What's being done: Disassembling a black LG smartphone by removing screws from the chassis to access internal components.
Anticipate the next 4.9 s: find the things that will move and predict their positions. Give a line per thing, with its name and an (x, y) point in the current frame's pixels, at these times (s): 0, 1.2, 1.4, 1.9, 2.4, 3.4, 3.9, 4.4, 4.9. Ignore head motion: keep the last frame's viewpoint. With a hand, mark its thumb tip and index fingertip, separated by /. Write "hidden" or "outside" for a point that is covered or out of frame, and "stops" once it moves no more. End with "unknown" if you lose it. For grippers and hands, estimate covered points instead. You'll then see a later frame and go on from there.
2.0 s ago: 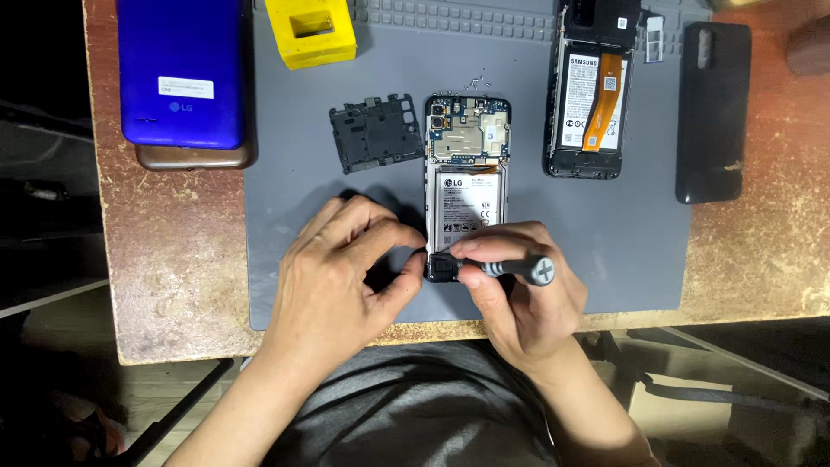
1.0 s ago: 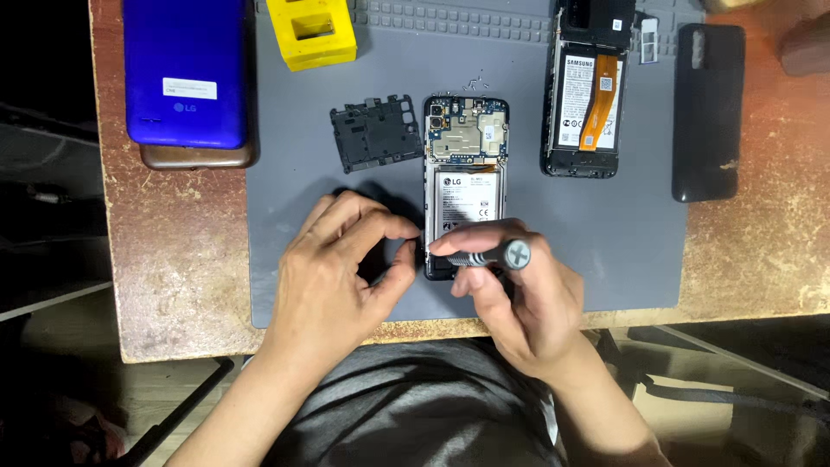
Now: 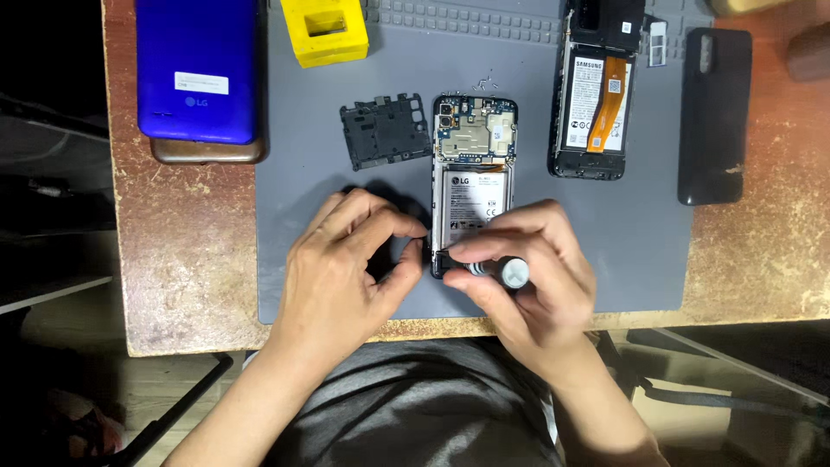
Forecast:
black precision screwdriver with grey cap: (490, 269) (496, 251) (492, 276) (495, 251) (492, 271) (508, 243) (528, 252) (515, 280) (514, 287)
right hand: (447, 276)/(466, 247) (481, 268)/(489, 243) (444, 280)/(462, 253) (483, 268)/(484, 244) (444, 280)/(468, 251) (493, 255)/(491, 217) (511, 263)/(516, 231) (495, 290)/(495, 267) (490, 295)/(493, 269)

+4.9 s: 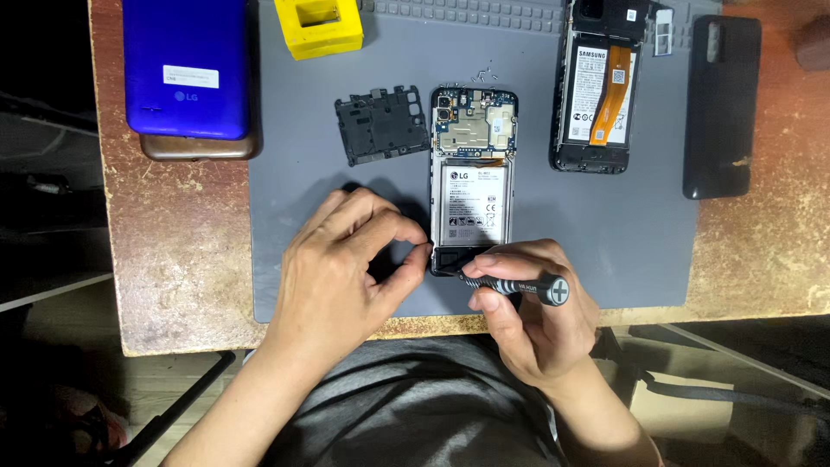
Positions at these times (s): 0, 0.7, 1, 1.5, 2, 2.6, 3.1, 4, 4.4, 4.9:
black precision screwdriver with grey cap: (514, 285) (497, 301) (494, 291) (498, 296) (497, 292) (495, 302) (490, 291) (494, 305) (498, 301) (506, 280)
left hand: (420, 240)/(415, 243) (418, 240)/(415, 243) (418, 241)/(412, 244) (418, 243)/(415, 245) (419, 244)/(414, 244) (418, 243)/(415, 245) (417, 243)/(412, 245) (418, 240)/(415, 246) (423, 258)/(421, 246) (431, 273)/(428, 266)
right hand: (489, 293)/(492, 267) (449, 325)/(460, 284) (482, 306)/(461, 274) (439, 318)/(465, 276) (454, 298)/(474, 269) (445, 317)/(460, 278) (453, 299)/(476, 266) (443, 317)/(456, 283) (450, 308)/(467, 274) (482, 291)/(485, 256)

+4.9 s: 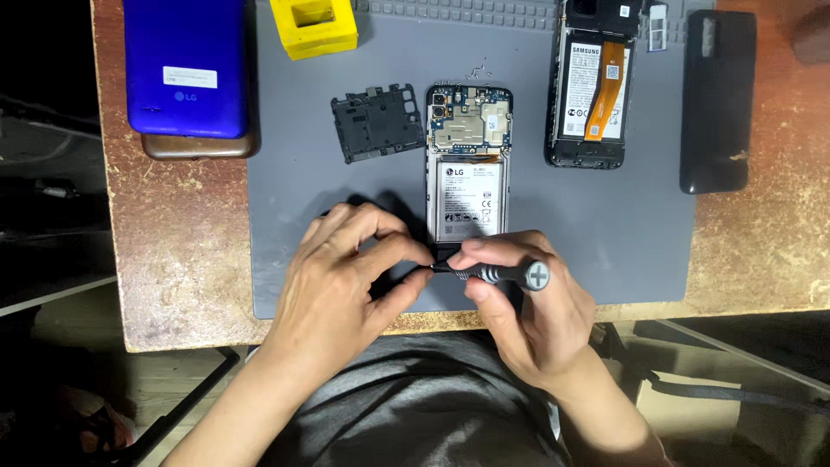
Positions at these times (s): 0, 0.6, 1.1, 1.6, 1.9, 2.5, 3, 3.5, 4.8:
black precision screwdriver with grey cap: (501, 274) (547, 283) (544, 287) (538, 288) (530, 282) (511, 290) (511, 307) (523, 293) (526, 298)
left hand: (427, 269)/(424, 262) (431, 270)/(421, 264) (417, 235)/(409, 232) (418, 227)/(414, 221) (419, 232)/(414, 226) (423, 240)/(414, 233) stops
right hand: (476, 285)/(479, 251) (522, 288)/(528, 264) (516, 292)/(523, 271) (511, 292)/(516, 270) (508, 293)/(511, 255) (494, 297)/(494, 262) (486, 306)/(487, 282) (486, 299)/(520, 275) (480, 300)/(498, 277)

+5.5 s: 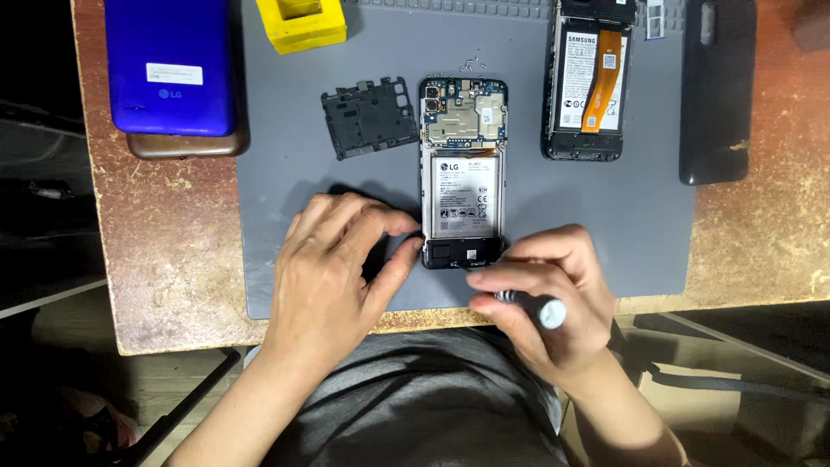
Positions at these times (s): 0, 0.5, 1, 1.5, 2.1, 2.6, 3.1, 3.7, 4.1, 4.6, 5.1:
black precision screwdriver with grey cap: (521, 300) (524, 281) (526, 280) (530, 279) (528, 254) (575, 265) (564, 282) (538, 294) (542, 291) (545, 283) (542, 291)
left hand: (413, 238)/(405, 231) (414, 239)/(403, 233) (414, 238)/(405, 232) (415, 238)/(406, 231) (440, 269)/(432, 234) (421, 239)/(418, 225) (415, 234)/(418, 217) (418, 235)/(416, 221) stops
right hand: (472, 303)/(484, 271) (491, 291)/(518, 250) (504, 292)/(494, 264) (489, 285)/(545, 257) (501, 268)/(512, 224) (550, 272)/(559, 242) (536, 286)/(547, 263) (509, 300)/(523, 276) (501, 293)/(520, 269) (515, 294)/(534, 254) (520, 299)/(518, 278)

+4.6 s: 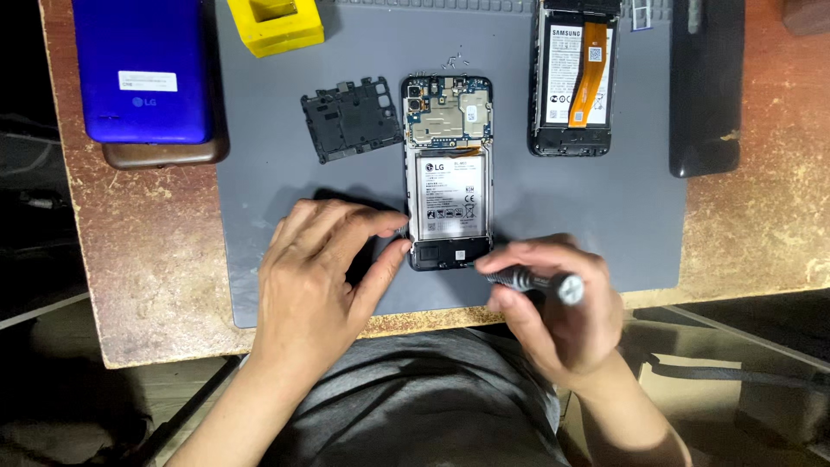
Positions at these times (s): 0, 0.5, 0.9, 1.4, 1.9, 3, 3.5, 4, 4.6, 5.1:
black precision screwdriver with grey cap: (533, 282) (530, 291) (528, 290) (528, 289) (533, 287) (556, 280) (584, 282) (572, 282) (553, 288) (565, 273)
left hand: (402, 239)/(399, 227) (403, 237)/(397, 225) (403, 237)/(397, 228) (404, 239)/(398, 227) (403, 239)/(397, 230) (404, 239)/(398, 227) (405, 239)/(402, 228) (406, 239)/(403, 225) (407, 240)/(404, 226) (434, 272)/(419, 237)
right hand: (503, 293)/(521, 253) (508, 299)/(506, 277) (513, 299)/(501, 278) (482, 295)/(518, 263) (506, 294)/(508, 275) (524, 287)/(542, 263) (548, 284)/(570, 264) (541, 286)/(561, 266) (522, 295)/(536, 265) (545, 280)/(543, 254)

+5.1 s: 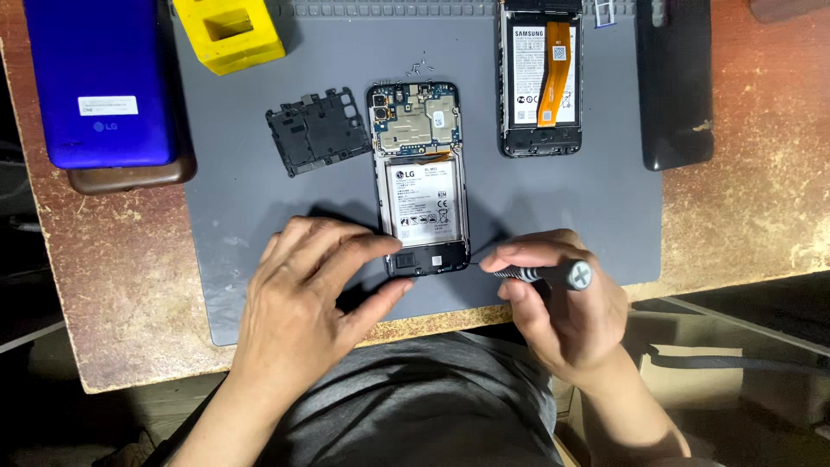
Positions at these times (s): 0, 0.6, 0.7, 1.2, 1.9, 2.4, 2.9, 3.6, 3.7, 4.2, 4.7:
black precision screwdriver with grey cap: (537, 274) (528, 294) (525, 280) (533, 272) (532, 274) (538, 272) (530, 286) (531, 281) (531, 291) (542, 268) (563, 266)
right hand: (517, 282)/(515, 256) (482, 303)/(499, 270) (488, 290)/(517, 261) (509, 282)/(515, 260) (497, 282)/(526, 260) (517, 283)/(516, 258) (502, 297)/(496, 266) (506, 290)/(503, 265) (486, 294)/(496, 269) (516, 277)/(526, 249) (532, 273)/(528, 251)

